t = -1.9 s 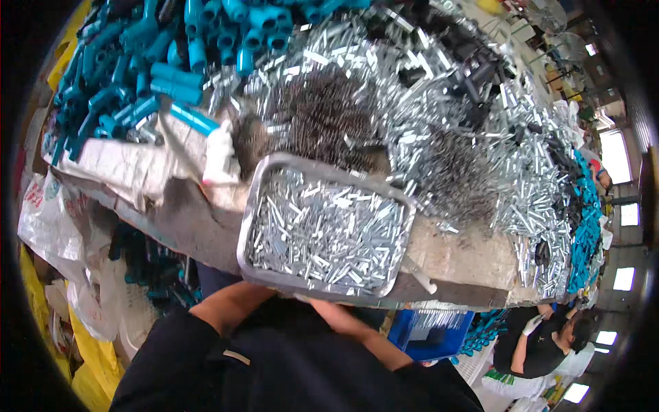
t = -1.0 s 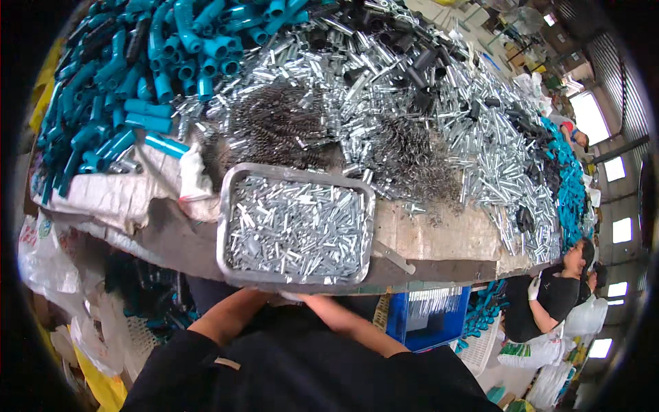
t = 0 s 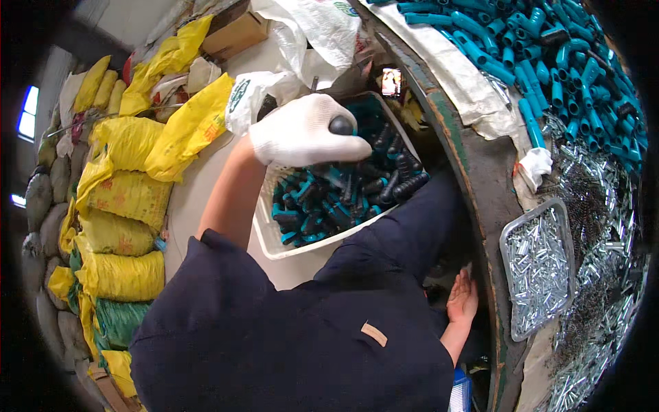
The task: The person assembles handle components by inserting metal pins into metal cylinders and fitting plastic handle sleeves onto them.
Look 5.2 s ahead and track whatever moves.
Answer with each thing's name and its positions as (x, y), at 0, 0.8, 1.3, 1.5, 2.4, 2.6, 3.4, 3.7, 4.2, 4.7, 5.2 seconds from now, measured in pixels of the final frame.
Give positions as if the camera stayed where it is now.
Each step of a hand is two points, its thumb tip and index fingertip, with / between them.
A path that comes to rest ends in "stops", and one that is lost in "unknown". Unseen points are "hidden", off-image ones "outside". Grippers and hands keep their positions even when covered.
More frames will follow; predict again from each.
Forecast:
silver metal cylinder: hidden hidden (621, 243) (610, 203) (533, 209) (528, 209) (519, 296) (512, 311) (535, 283) (544, 279) (536, 288)
left hand: (361, 151)/(335, 149) (521, 237)/(524, 231) (519, 245)/(521, 242) (537, 209)/(547, 178) (521, 216)/(526, 204) (518, 213)/(523, 202) (508, 295)/(515, 269) (506, 323)/(517, 287) (531, 295)/(525, 276) (542, 280)/(534, 271) (534, 280)/(527, 264)
right hand: (474, 282)/(466, 271) (605, 285)/(617, 272) (621, 243)/(626, 246) (616, 215)/(624, 211) (608, 187)/(613, 179) (611, 197)/(616, 191) (515, 311)/(519, 302) (503, 312)/(508, 306) (571, 273)/(568, 271) (603, 255)/(605, 257) (537, 328)/(547, 314)

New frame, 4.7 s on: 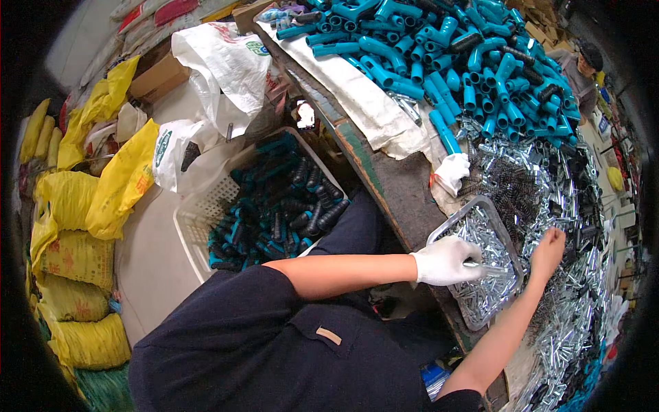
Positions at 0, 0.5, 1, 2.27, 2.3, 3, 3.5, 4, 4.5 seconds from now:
silver metal cylinder: (484, 270) (476, 282) (468, 314) (472, 261) (472, 261) (471, 282) (481, 293) (482, 284) (478, 288)
thin metal rod with thick end: hidden hidden hidden (442, 407) (443, 405) (475, 392) (492, 309) (519, 324) (506, 308)
left hand: (481, 272)/(472, 265) (470, 276)/(460, 262) (453, 326)/(457, 302) (466, 264)/(459, 268) (465, 264)/(459, 268) (474, 297)/(468, 291) (474, 309)/(467, 301) (471, 281)/(458, 286) (475, 287)/(464, 286)
right hand: (546, 228)/(549, 229) (492, 312)/(499, 297) (461, 321)/(472, 310) (439, 405)/(441, 408) (439, 404)/(442, 407) (475, 396)/(476, 389) (502, 312)/(494, 304) (532, 337)/(532, 328) (518, 313)/(515, 305)

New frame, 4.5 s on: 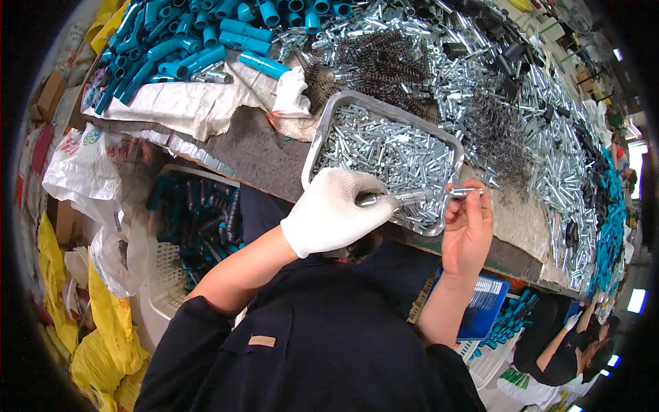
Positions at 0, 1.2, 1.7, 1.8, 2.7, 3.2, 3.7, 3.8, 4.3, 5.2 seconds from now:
silver metal cylinder: (396, 198) (420, 191) (402, 177) (404, 176) (409, 190) (412, 199) (387, 218) (381, 217) hidden hidden
straight teal plastic sleeve: hidden hidden hidden hidden (387, 31) (469, 203) (430, 216) (425, 215) (404, 205) (377, 160)
left hand: (389, 201)/(380, 205) (406, 193)/(391, 200) (400, 180)/(387, 183) (400, 179)/(386, 184) (402, 176)/(386, 181) (396, 201)/(385, 201) (389, 199)/(377, 209) (386, 198)/(376, 207) (394, 205)/(393, 199) (365, 175)/(361, 164)
right hand: (477, 192)/(466, 183) (459, 187)/(439, 169) (476, 134)/(476, 114) (408, 98)/(411, 70) (364, 29)/outside (487, 197)/(490, 190) (466, 203)/(450, 199) (461, 202)/(440, 203) (431, 191)/(412, 196) (418, 170)/(421, 165)

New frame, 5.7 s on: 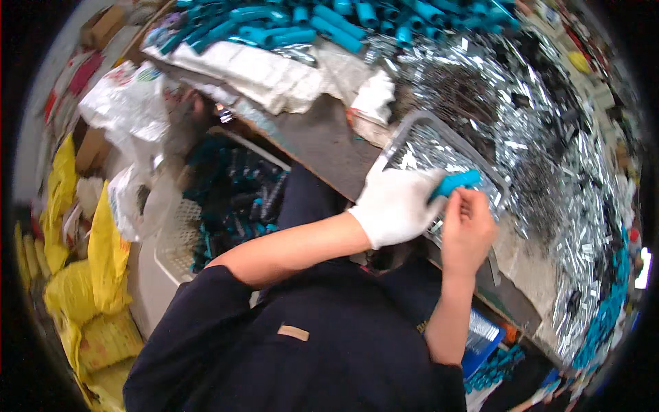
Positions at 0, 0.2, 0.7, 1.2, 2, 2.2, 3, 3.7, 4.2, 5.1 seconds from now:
silver metal cylinder: hidden hidden hidden (454, 258) (450, 277) (447, 272) (450, 271) (457, 269) (457, 272) (451, 280)
straight teal plastic sleeve: (453, 184) (469, 187) (504, 202) (488, 218) (475, 220) (470, 216) (478, 219) (487, 222) (484, 222) (493, 220)
small metal pin: (475, 192) (479, 192) (517, 203) hidden hidden hidden hidden hidden hidden hidden
left hand: (440, 199)/(439, 176) (453, 205)/(453, 180) (486, 211)/(478, 198) (449, 184)/(443, 182) (443, 190)/(439, 183) (449, 189)/(446, 181) (474, 219)/(466, 210) (459, 202)/(457, 199) (457, 190)/(454, 181) (488, 218)/(486, 216)
right hand: (456, 195)/(459, 196) (480, 195)/(483, 188) (518, 210)/(500, 185) (500, 223)/(487, 203) (487, 227)/(477, 208) (482, 223)/(472, 207) (487, 228)/(487, 210) (494, 223)/(488, 205) (497, 221)/(482, 203) (503, 227)/(489, 193)

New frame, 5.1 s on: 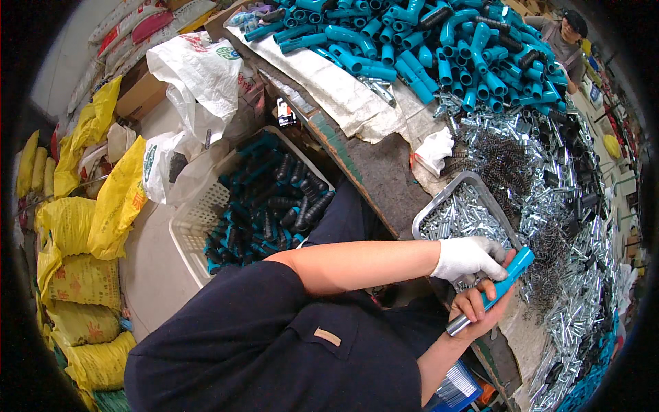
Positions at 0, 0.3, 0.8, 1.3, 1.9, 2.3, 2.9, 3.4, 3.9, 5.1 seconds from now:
silver metal cylinder: (458, 324) (465, 316) (527, 303) (567, 289) (567, 270) (487, 306) (468, 316) (450, 323) (459, 315) (450, 319)
straight teal plastic sleeve: (507, 278) (513, 284) (529, 290) (592, 252) (589, 232) (515, 274) (460, 290) (482, 297) (478, 288) (464, 292)
black plastic collar sleeve: hidden hidden hidden hidden (578, 213) (504, 250) (509, 253) (512, 251) (498, 261) (480, 266)
left hand: (505, 274)/(502, 273) (508, 278)/(488, 266) (495, 311)/(479, 307) (480, 243)/(469, 238) (481, 240)/(468, 238) (502, 243)/(501, 246) (501, 254)/(510, 239) (511, 269)/(521, 224) (463, 167)/(459, 142) (501, 236)/(485, 227)
right hand: (513, 285)/(508, 254) (520, 294)/(514, 267) (538, 303)/(532, 282) (593, 249)/(587, 248) (593, 232)/(583, 227) (524, 284)/(513, 265) (465, 299)/(457, 290) (504, 284)/(486, 272) (503, 265)/(491, 251) (480, 271)/(471, 266)

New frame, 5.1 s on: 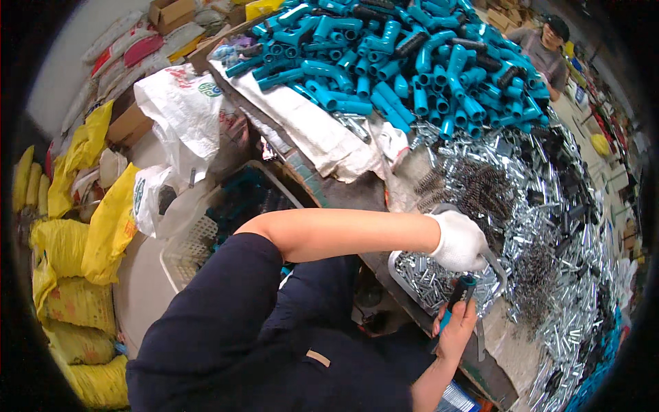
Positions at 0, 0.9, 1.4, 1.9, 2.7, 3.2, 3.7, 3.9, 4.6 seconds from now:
silver metal cylinder: (433, 345) hidden hidden hidden hidden hidden hidden (434, 362) (440, 368)
straight teal plastic sleeve: (446, 319) (446, 319) (444, 321) (444, 318) (435, 326) (442, 329) (450, 319) (458, 332) (465, 339)
black plastic collar sleeve: (461, 294) (460, 295) (461, 295) (460, 291) (449, 303) (456, 304) (463, 293) (474, 303) (481, 312)
bent teal handle with black grip: (325, 72) (325, 72) (346, 83) (482, 208) (482, 263) (484, 261) (465, 259) (490, 260) (502, 263)
left hand: (480, 265)/(464, 256) (481, 260)/(471, 246) (333, 85)/(332, 74) (452, 205)/(463, 179) (455, 249)/(463, 222) (486, 263)/(470, 234) (481, 255)/(464, 232) (510, 261)/(504, 243) (507, 222)/(509, 231)
right hand: (461, 299)/(453, 293) (459, 300)/(456, 289) (464, 300)/(455, 285) (458, 296)/(451, 288) (445, 308)/(446, 297) (455, 306)/(449, 293) (458, 296)/(461, 287) (488, 310)/(453, 292) (480, 316)/(458, 303)

